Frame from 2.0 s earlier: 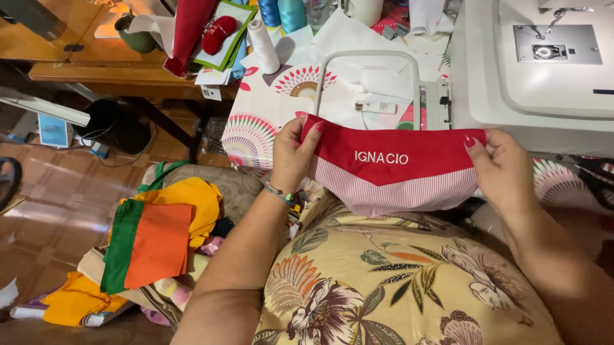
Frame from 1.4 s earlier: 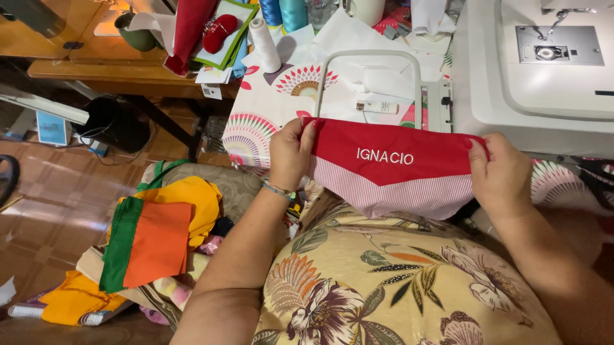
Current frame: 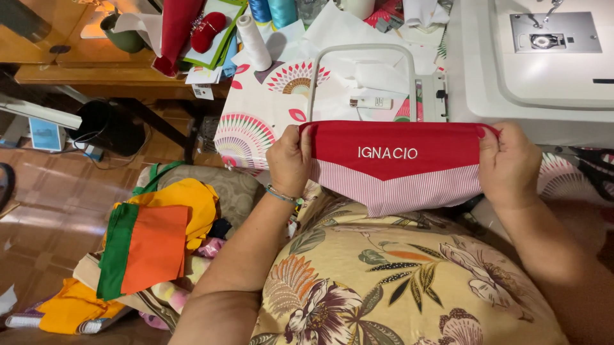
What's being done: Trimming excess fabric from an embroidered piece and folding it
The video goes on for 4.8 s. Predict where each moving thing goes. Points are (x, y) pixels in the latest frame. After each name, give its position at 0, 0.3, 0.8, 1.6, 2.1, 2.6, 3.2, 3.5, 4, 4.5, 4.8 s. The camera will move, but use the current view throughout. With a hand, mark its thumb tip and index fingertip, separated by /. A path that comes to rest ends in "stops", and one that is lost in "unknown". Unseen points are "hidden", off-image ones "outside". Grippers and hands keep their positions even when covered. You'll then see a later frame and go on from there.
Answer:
red and striped fabric piece embroidered IGNACIO: (390, 165) (391, 165) (391, 165) (391, 165) (391, 166) (392, 165) (438, 171) (443, 225) (451, 183) (409, 160) (396, 157)
left hand: (308, 129)/(298, 142) (309, 129)/(298, 144) (308, 129)/(299, 144) (308, 129)/(299, 144) (309, 130)/(299, 144) (308, 131)/(298, 146) (435, 206)/(445, 198) (405, 228)/(438, 176) (362, 155)/(355, 159) (323, 119)/(319, 127) (306, 117)/(305, 131)
right hand: (487, 131)/(490, 132) (487, 132)/(490, 133) (487, 131)/(492, 136) (488, 133)/(491, 134) (488, 133)/(491, 136) (485, 131)/(492, 134) (395, 217)/(403, 156) (461, 222)/(444, 203) (549, 136)/(543, 130) (496, 142)/(497, 130) (478, 136)/(479, 148)

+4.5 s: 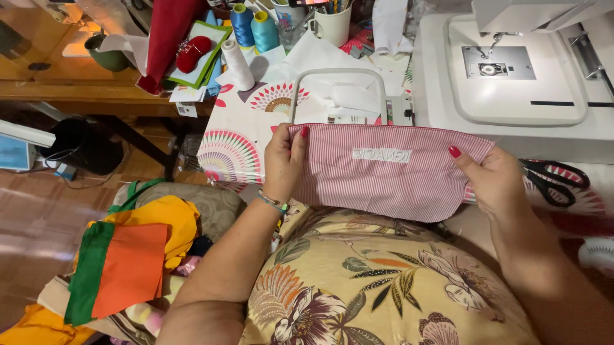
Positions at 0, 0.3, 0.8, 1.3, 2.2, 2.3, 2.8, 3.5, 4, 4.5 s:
red and striped fabric piece embroidered IGNACIO: (382, 170) (370, 167) (366, 169) (365, 166) (354, 169) (351, 186) (354, 190) (349, 163) (354, 162) (354, 162)
left hand: (302, 132)/(299, 140) (286, 130)/(285, 143) (282, 131)/(284, 141) (281, 131)/(284, 140) (349, 189)/(355, 183) (341, 187)/(345, 186) (307, 156)/(311, 166) (273, 130)/(278, 133) stops
right hand: (456, 153)/(456, 143) (441, 148)/(443, 158) (439, 146)/(445, 138) (439, 146)/(444, 142) (349, 244)/(331, 222) (370, 212)/(370, 209) (401, 199)/(410, 198) (407, 135)/(411, 127) (437, 122)/(448, 120) (437, 126)/(450, 125)

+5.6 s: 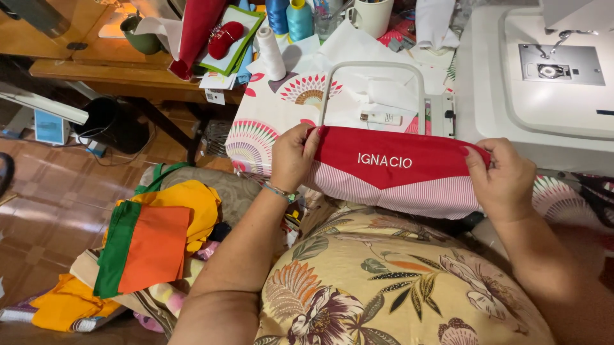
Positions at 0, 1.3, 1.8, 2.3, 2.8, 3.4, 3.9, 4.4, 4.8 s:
red and striped fabric piece embroidered IGNACIO: (389, 171) (265, 162) (235, 173) (294, 202) (303, 191) (308, 191) (304, 185) (312, 192) (318, 200)
left hand: (320, 130)/(315, 142) (226, 86)/(232, 98) (247, 98)/(260, 109) (302, 174)/(302, 95) (318, 165)/(314, 107) (316, 151)/(308, 151) (301, 166)/(312, 162) (309, 169)/(306, 174) (309, 168)/(323, 162)
right hand: (467, 150)/(479, 149) (465, 168)/(457, 159) (346, 186)/(327, 136) (311, 162)/(308, 158) (312, 170)/(311, 156) (335, 155)/(335, 134) (372, 150)/(361, 150) (360, 156)/(350, 141) (363, 176)/(336, 153)

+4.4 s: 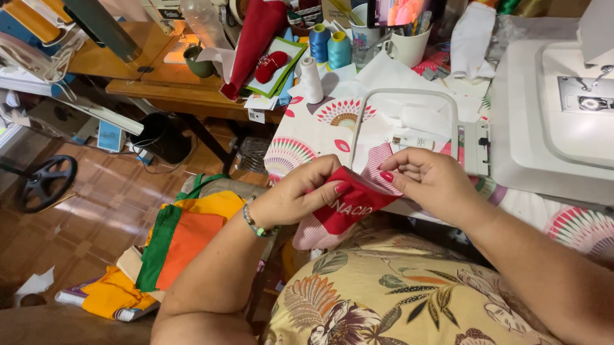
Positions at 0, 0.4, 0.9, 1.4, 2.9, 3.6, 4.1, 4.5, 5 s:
red and striped fabric piece embroidered IGNACIO: (345, 206) (351, 214) (357, 207) (365, 204) (361, 206) (367, 211) (376, 204) (386, 183) (384, 187)
left hand: (345, 184)/(341, 189) (345, 183)/(358, 179) (357, 178)/(358, 171) (361, 194)/(358, 186) (360, 194)/(348, 190) (362, 196)/(358, 184) (382, 215)/(379, 201) (337, 210)/(342, 176) (384, 172)/(377, 176)
right hand: (392, 176)/(382, 162) (394, 195)/(369, 172) (375, 202)/(371, 160) (385, 193)/(374, 182) (399, 200)/(391, 195) (402, 198)/(394, 187) (393, 181)/(391, 173) (414, 169)/(414, 160) (399, 199)/(409, 169)

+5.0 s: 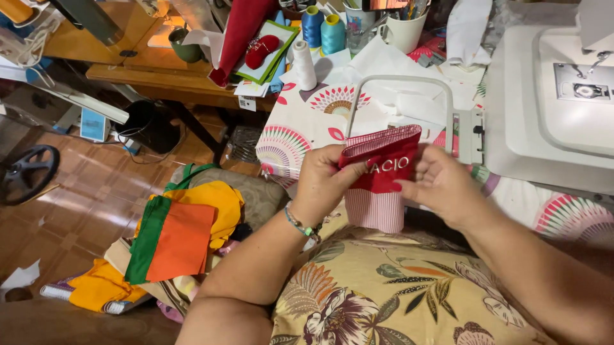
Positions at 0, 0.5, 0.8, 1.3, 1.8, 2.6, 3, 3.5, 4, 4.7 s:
red and striped fabric piece embroidered IGNACIO: (378, 177) (374, 190) (381, 179) (407, 199) (404, 211) (407, 207) (405, 197) (409, 190) (422, 183) (420, 160)
left hand: (378, 162)/(371, 166) (368, 165)/(370, 147) (378, 152)/(372, 142) (418, 263)/(411, 255) (403, 193)/(401, 182) (407, 192)/(403, 183) (399, 204)/(392, 168) (396, 185)/(391, 172) (399, 187)/(381, 162) (416, 144)/(409, 150)
right hand: (393, 189)/(403, 159) (385, 192)/(387, 189) (390, 190)/(401, 159) (419, 195)/(400, 184) (424, 217)/(413, 201) (416, 221)/(410, 199) (425, 202)/(416, 192) (428, 189)/(426, 170) (438, 166)/(440, 164) (446, 150)/(447, 144)

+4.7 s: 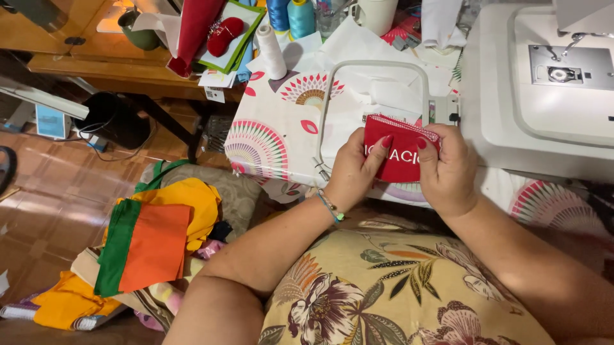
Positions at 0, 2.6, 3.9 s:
right hand: (425, 139)/(427, 132) (454, 207)/(446, 201) (396, 123)/(378, 108)

